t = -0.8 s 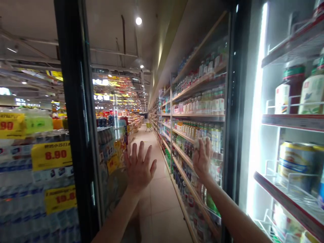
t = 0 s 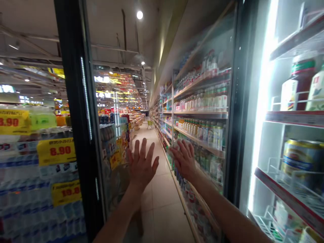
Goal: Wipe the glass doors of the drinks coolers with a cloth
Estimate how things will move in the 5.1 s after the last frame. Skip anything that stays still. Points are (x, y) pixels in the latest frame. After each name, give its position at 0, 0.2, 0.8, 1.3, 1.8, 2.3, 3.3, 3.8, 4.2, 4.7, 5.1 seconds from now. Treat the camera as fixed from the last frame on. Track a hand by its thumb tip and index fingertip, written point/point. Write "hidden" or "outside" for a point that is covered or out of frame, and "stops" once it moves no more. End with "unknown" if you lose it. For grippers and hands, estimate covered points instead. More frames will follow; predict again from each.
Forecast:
white cleaning cloth: (178, 145) (203, 131) (222, 124) (214, 119) (187, 141) (179, 159) (160, 199) (160, 201) (164, 175) (171, 166) (167, 171)
black-framed glass cooler door: (163, 145) (163, 144) (161, 141) (161, 142) (165, 146) (165, 140) (163, 138) (164, 135) (163, 137) (165, 133) (168, 132)
left hand: (156, 156)/(154, 143) (156, 156)/(154, 143) (155, 157)/(154, 144) (155, 157)/(154, 144) (156, 157)/(154, 144) (155, 158)/(154, 147) (134, 196)/(136, 184) (133, 191)/(135, 179) (134, 190)/(135, 178) (137, 185)/(135, 173) (137, 213)/(142, 196)
right hand: (177, 157)/(171, 148) (197, 138)/(200, 127) (218, 128)/(222, 118) (210, 123)/(213, 113) (184, 151)/(181, 141) (179, 169)/(172, 161) (164, 213)/(152, 212) (164, 210)/(153, 209) (166, 186)/(156, 180) (173, 176)/(164, 170) (170, 180)/(162, 176)

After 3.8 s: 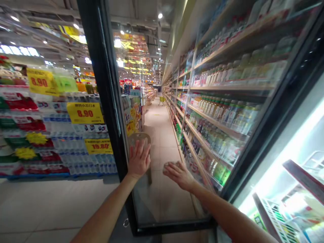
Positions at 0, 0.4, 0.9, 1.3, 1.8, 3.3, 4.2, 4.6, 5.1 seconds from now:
white cleaning cloth: (170, 167) (176, 147) (184, 140) (180, 144) (171, 152) (192, 131) (204, 148) (231, 136) (222, 128)
left hand: (148, 155)/(150, 145) (148, 154)/(149, 144) (150, 150)/(149, 140) (149, 171)/(154, 159) (147, 158)/(151, 147) (148, 163)/(150, 152) (149, 161)/(150, 151) (149, 158)/(151, 146) (150, 153)/(152, 141)
right hand: (173, 174)/(164, 171) (177, 156)/(169, 150) (185, 148)/(177, 142) (182, 152)/(174, 147) (174, 159)/(164, 156) (188, 142)/(183, 133) (198, 155)/(196, 145) (225, 144)/(228, 133) (216, 136)/(214, 126)

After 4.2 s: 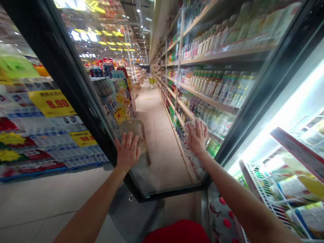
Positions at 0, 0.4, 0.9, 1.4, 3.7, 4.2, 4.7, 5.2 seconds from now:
white cleaning cloth: (194, 128) (222, 112) (213, 104) (212, 104) (161, 129) (152, 137) (149, 146) (157, 155)
black-framed glass cooler door: (167, 84) (168, 82) (172, 80) (177, 83) (171, 100) (175, 113) (170, 114) (165, 115)
left hand: (139, 147)/(138, 137) (139, 144)/(138, 132) (140, 138)/(140, 126) (145, 137)/(142, 122) unknown
right hand: (189, 135)/(187, 125) (215, 121)/(219, 109) (207, 113)/(204, 103) (205, 115)/(203, 104) (158, 137)/(153, 132) (150, 146)/(145, 141) (152, 150)/(146, 147) (161, 158)/(155, 156)

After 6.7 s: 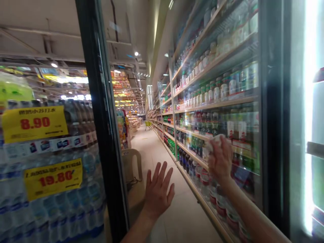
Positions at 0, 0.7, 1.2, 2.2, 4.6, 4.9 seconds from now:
white cleaning cloth: (216, 144) (173, 160) (178, 167) (188, 177) (229, 224) (172, 144)
black-framed glass cooler door: (182, 88) (188, 83) (190, 93) (195, 91) (186, 95) (187, 88)
left hand: (173, 183)/(173, 169) (163, 185)/(165, 171) (157, 187)/(157, 174) (156, 184)/(155, 170) (147, 188)/(150, 175) (146, 199)/(148, 183)
right hand: (207, 156)/(205, 145) (179, 167)/(169, 160) (187, 173)/(176, 164) (190, 186)/(180, 177) (213, 191)/(212, 178) (172, 160)/(163, 150)

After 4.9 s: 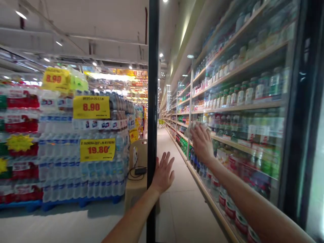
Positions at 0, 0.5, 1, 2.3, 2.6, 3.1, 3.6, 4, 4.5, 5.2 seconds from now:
white cleaning cloth: (196, 131) (181, 145) (187, 166) (203, 157) (220, 161) (236, 170) (253, 173) (242, 154) (234, 147) (212, 163)
black-framed glass cooler door: (215, 88) (212, 99) (227, 102) (216, 99) (219, 94) (217, 94) (215, 88) (214, 86) (213, 89) (210, 103)
left hand: (170, 170)/(174, 158) (167, 176)/(168, 163) (168, 175)/(168, 162) (177, 171)/(178, 158) (178, 173)/(179, 160) (180, 173)/(182, 160) (182, 175)/(184, 162) (180, 167)/(182, 155) (181, 167)/(181, 154) (182, 168)/(182, 154)
right hand: (194, 144)/(189, 135) (187, 158)/(178, 150) (192, 172)/(182, 165) (200, 173)/(197, 162) (214, 174)/(216, 163) (223, 176)/(231, 166) (238, 176)/(250, 168) (232, 159)/(241, 149) (225, 155)/(230, 142) (211, 168)/(209, 158)

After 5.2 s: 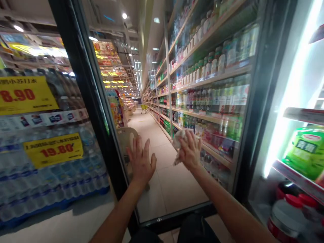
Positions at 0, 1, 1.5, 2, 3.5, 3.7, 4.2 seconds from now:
white cleaning cloth: (183, 141) (182, 148) (180, 146) (175, 144) (214, 154) (227, 157) (212, 156)
left hand: (153, 154)/(149, 139) (149, 162)/(149, 149) (144, 165)/(140, 152) (142, 167)/(138, 154) (166, 168)/(168, 154) (167, 172)/(169, 158) (159, 179)/(162, 165)
right hand: (182, 146)/(180, 136) (181, 154)/(178, 144) (176, 154)/(174, 145) (173, 153)/(169, 144) (211, 160)/(213, 151) (217, 161)/(225, 153) (203, 165)/(208, 154)

